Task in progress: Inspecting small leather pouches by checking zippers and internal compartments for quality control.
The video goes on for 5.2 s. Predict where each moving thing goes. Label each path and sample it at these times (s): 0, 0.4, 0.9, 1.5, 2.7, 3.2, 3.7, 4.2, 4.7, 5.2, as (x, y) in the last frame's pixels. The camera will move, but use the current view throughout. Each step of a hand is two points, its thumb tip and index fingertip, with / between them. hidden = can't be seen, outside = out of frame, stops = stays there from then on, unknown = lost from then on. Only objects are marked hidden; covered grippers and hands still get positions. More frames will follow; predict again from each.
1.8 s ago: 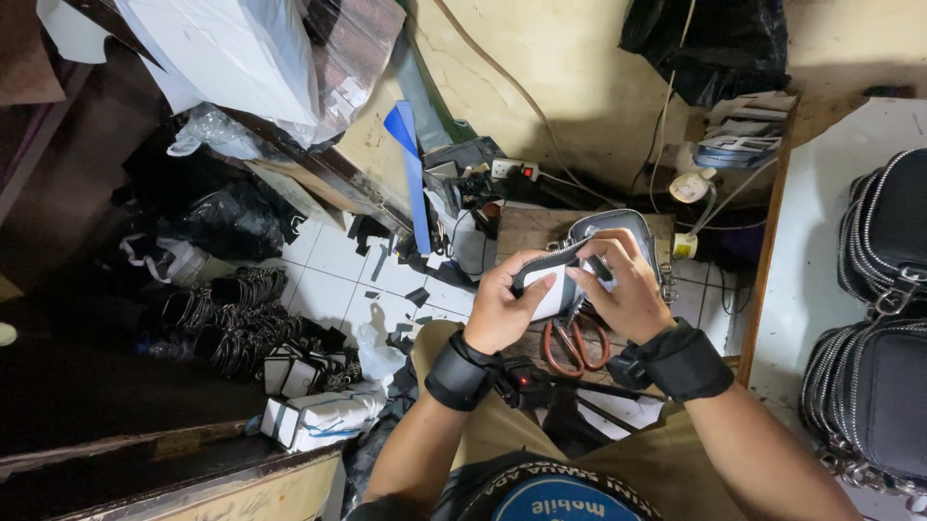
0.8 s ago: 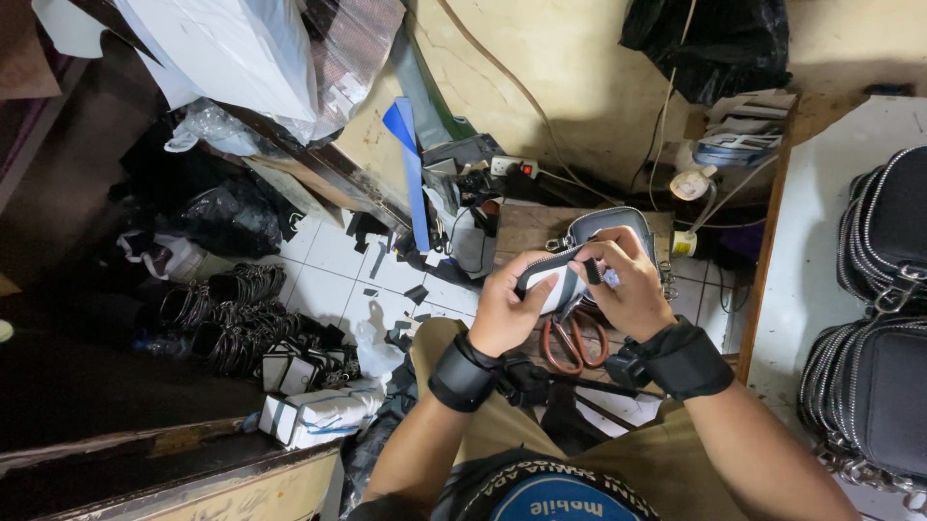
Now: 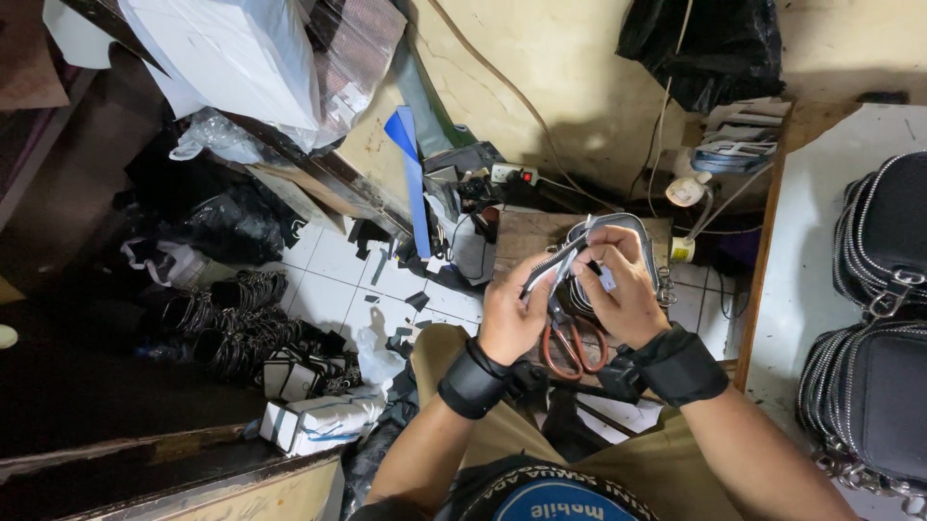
black zippered leather pouch panel: (559, 268) (567, 260) (567, 263) (568, 253) (567, 258) (548, 259) (562, 257) (581, 264) (598, 258) (606, 244)
left hand: (550, 277)/(554, 259) (557, 278)/(567, 263) (554, 274)/(563, 262) (546, 281)/(566, 265) (545, 283)/(561, 267) (561, 290)/(576, 280) (546, 279)/(527, 241) (543, 276)/(532, 250) (578, 284)/(568, 257) (636, 307)/(639, 264)
right hand: (578, 266)/(580, 261) (579, 262)/(584, 259) (575, 267)/(578, 269) (580, 271)/(580, 274) (604, 255)/(602, 239) (598, 249)/(604, 226) (611, 244)/(622, 216) (626, 233)/(629, 212) (619, 247)/(618, 228) (587, 268)/(587, 243)

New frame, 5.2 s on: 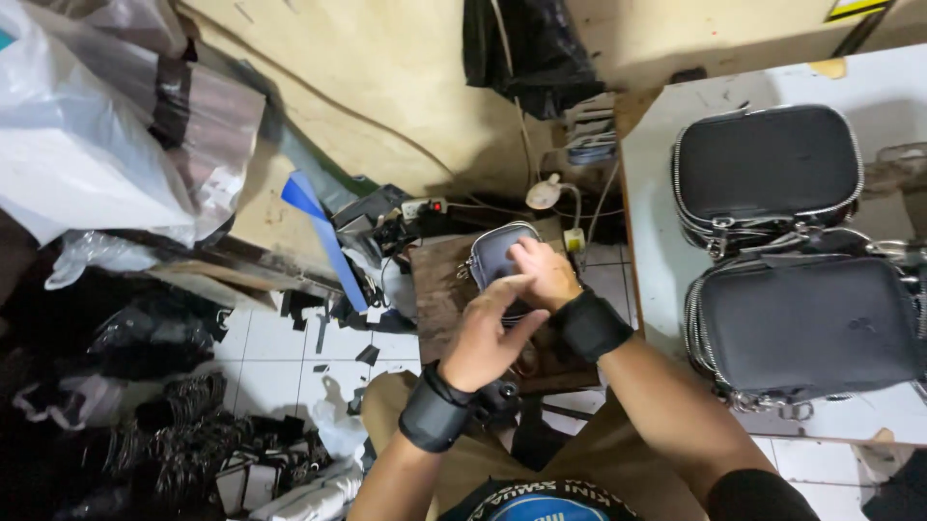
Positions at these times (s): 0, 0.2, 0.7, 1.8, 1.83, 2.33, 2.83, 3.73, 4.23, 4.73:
stack of black zippered pouch panels: (804, 327) (804, 327) (804, 327) (811, 333) (809, 331) (798, 336) (441, 364) (384, 387) (387, 460) (387, 460)
black zippered pouch panel with white backing: hidden hidden hidden hidden hidden hidden hidden (442, 321) (447, 320) (424, 332)
left hand: (547, 313)/(538, 273) (621, 333)/(616, 280) (769, 333)/(721, 258) (824, 323)/(749, 283) (825, 321)/(752, 284) (753, 322)/(715, 292) (437, 339)/(419, 317) (491, 363)/(468, 348) (451, 323)/(412, 303) (419, 320)/(410, 322)
right hand: (518, 282)/(511, 259) (513, 275)/(509, 260) (503, 278)/(507, 268) (503, 281)/(505, 273) (503, 281)/(505, 273) (501, 283)/(506, 273) (535, 262)/(530, 244) (517, 265)/(513, 257) (520, 266)/(515, 257) (508, 271)/(502, 260)

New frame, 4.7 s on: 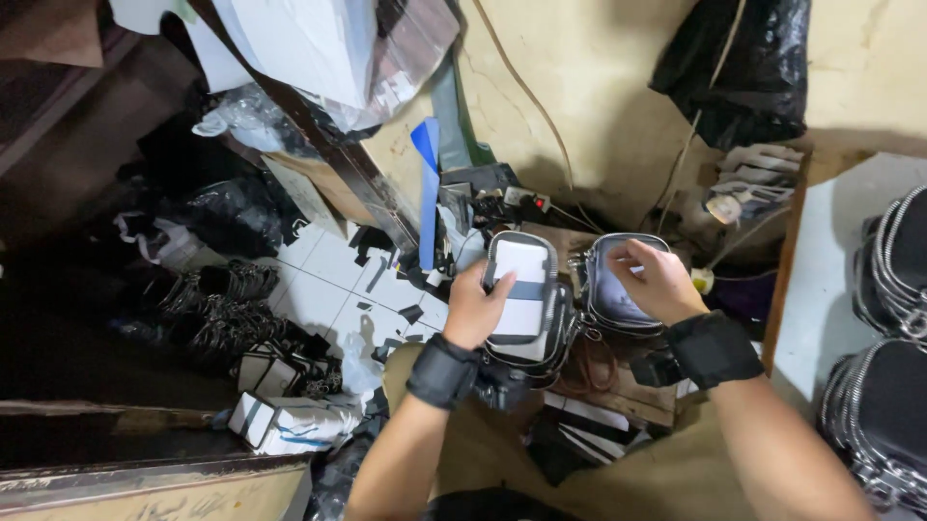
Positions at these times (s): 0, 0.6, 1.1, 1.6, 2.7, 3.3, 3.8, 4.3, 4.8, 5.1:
black zippered pouch panel with white backing: (519, 287) (548, 275) (557, 274) (551, 268) (559, 264) (547, 268) (549, 268) (540, 266) (557, 264) (545, 267)
left hand: (521, 272)/(508, 273) (544, 254)/(540, 258) (562, 291)/(555, 277) (549, 291)/(548, 272) (556, 292)/(554, 269) (541, 293)/(536, 272) (546, 296)/(543, 277) (540, 286)/(531, 272) (544, 293)/(538, 272) (538, 289)/(528, 272)
right hand: (612, 265)/(609, 254) (590, 283)/(607, 232) (589, 274)/(595, 258) (597, 272)/(597, 249) (591, 271)/(587, 255) (592, 274)/(588, 263) (585, 274)/(585, 271) (591, 268)/(585, 262) (600, 262)/(593, 267) (601, 258)/(596, 271)

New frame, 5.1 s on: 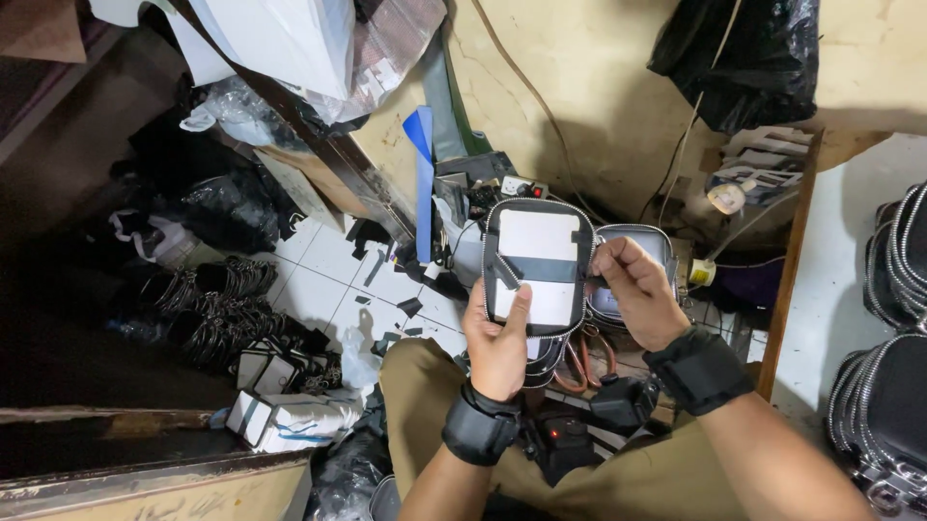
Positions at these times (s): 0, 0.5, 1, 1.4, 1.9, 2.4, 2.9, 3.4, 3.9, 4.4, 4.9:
left hand: (529, 293)/(518, 274) (530, 296)/(522, 277) (528, 299)/(520, 276) (531, 301)/(523, 276) (542, 305)/(535, 283) (533, 297)/(524, 276) (536, 303)/(529, 280) (527, 300)/(519, 277) (535, 306)/(526, 282) (536, 306)/(533, 283) (528, 306)/(523, 279)
right hand: (598, 258)/(593, 271) (599, 259)/(592, 268) (590, 262)/(580, 263) (578, 273)/(580, 258) (575, 273)/(576, 271) (584, 274)/(583, 268) (580, 272)/(580, 268) (588, 268)/(583, 265) (579, 276)/(577, 269) (589, 276)/(580, 280) (598, 261)/(590, 257)

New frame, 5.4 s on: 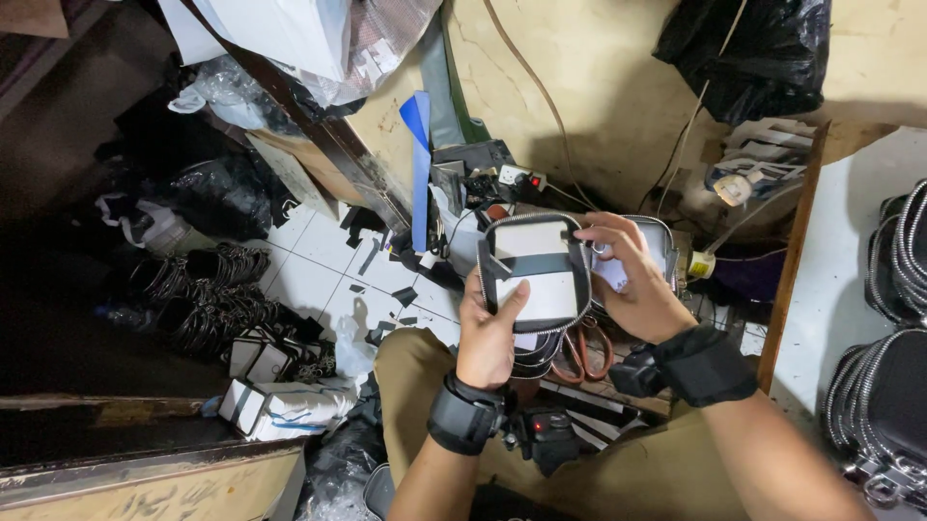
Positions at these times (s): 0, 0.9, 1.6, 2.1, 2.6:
black zippered pouch panel with white backing: (535, 272) (528, 290) (533, 294) (532, 293) (512, 294)
right hand: (598, 276)/(580, 240) (577, 284)/(578, 247) (571, 272)/(574, 266) (579, 263)/(582, 265) (580, 263)/(583, 250)

